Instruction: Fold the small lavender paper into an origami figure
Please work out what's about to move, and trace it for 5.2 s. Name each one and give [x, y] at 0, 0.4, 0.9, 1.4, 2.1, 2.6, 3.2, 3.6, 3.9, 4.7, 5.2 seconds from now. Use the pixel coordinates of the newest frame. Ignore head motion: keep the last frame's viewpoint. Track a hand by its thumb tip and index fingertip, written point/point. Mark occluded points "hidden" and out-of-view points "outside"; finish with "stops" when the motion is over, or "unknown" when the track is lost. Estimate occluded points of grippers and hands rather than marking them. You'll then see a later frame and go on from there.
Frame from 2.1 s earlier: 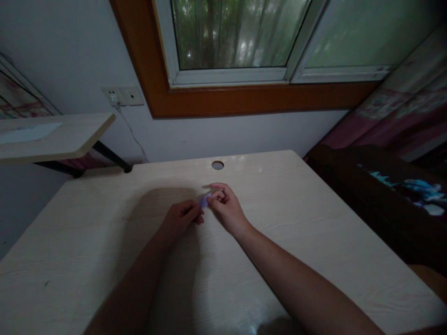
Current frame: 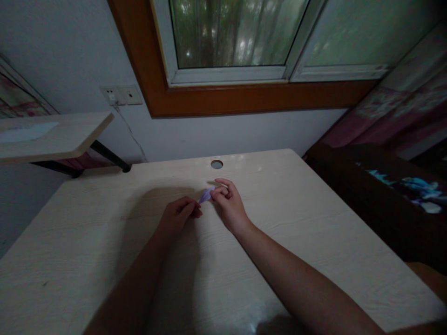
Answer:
small lavender folded paper: [205, 195] [205, 195] [203, 196] [198, 199] stops
left hand: [196, 203]/[199, 209] [197, 204]/[198, 204] [200, 204]/[198, 206] [193, 199]/[193, 201] [190, 197]/[192, 201] [192, 200]/[191, 200] [193, 200]/[195, 199] [197, 203]/[195, 195] [195, 200]/[193, 192] [200, 205]/[196, 191] [195, 202]/[191, 188]
right hand: [212, 192]/[217, 182] [212, 192]/[217, 182] [210, 193]/[214, 183] [202, 202]/[202, 197] [204, 198]/[202, 196] [204, 199]/[202, 197] [205, 201]/[204, 194] [204, 204]/[200, 198] [208, 198]/[207, 187] [202, 201]/[205, 197] [200, 206]/[196, 204]

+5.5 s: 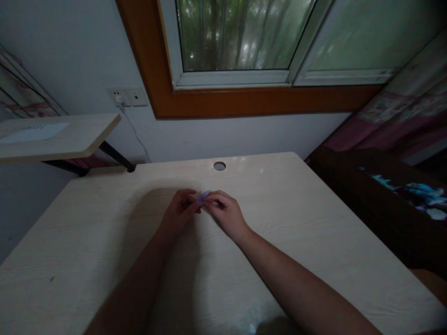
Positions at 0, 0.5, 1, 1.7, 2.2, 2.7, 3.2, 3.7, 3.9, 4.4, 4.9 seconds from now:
left hand: [199, 204]/[196, 194] [198, 205]/[197, 203] [200, 206]/[197, 204] [198, 204]/[198, 204] [197, 201]/[193, 201] [200, 206]/[198, 203] [200, 206]/[199, 204] [201, 207]/[202, 205] [200, 205]/[200, 205] [203, 205]/[196, 199] [203, 206]/[198, 201]
right hand: [206, 204]/[202, 202] [205, 203]/[202, 201] [205, 203]/[204, 203] [204, 204]/[204, 199] [204, 205]/[201, 201] [205, 203]/[202, 201] [207, 202]/[202, 203] [208, 200]/[206, 200] [207, 200]/[206, 200] [206, 202]/[206, 195] [206, 203]/[211, 186]

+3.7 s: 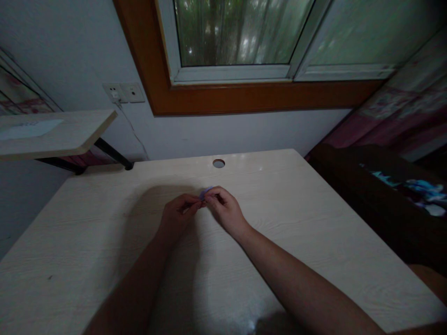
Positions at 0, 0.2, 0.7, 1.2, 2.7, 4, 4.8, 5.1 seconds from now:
right hand: [207, 197]/[205, 197] [206, 198]/[205, 198] [205, 200]/[205, 192] [205, 201]/[210, 183] stops

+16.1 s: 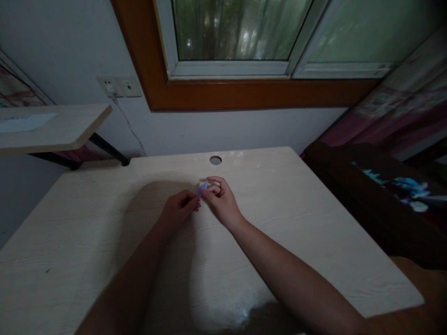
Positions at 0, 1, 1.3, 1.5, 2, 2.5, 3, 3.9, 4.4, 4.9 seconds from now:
left hand: [199, 199]/[198, 204] [197, 199]/[195, 205] [196, 198]/[195, 204] [197, 198]/[196, 203] [196, 196]/[195, 197] stops
right hand: [203, 192]/[208, 180] [205, 189]/[210, 178] [208, 187]/[210, 178] [206, 190]/[208, 180] [205, 190]/[206, 180] [208, 186]/[205, 184] [207, 188]/[207, 184] [202, 195]/[202, 195] [204, 197]/[202, 198] [204, 197]/[202, 198]

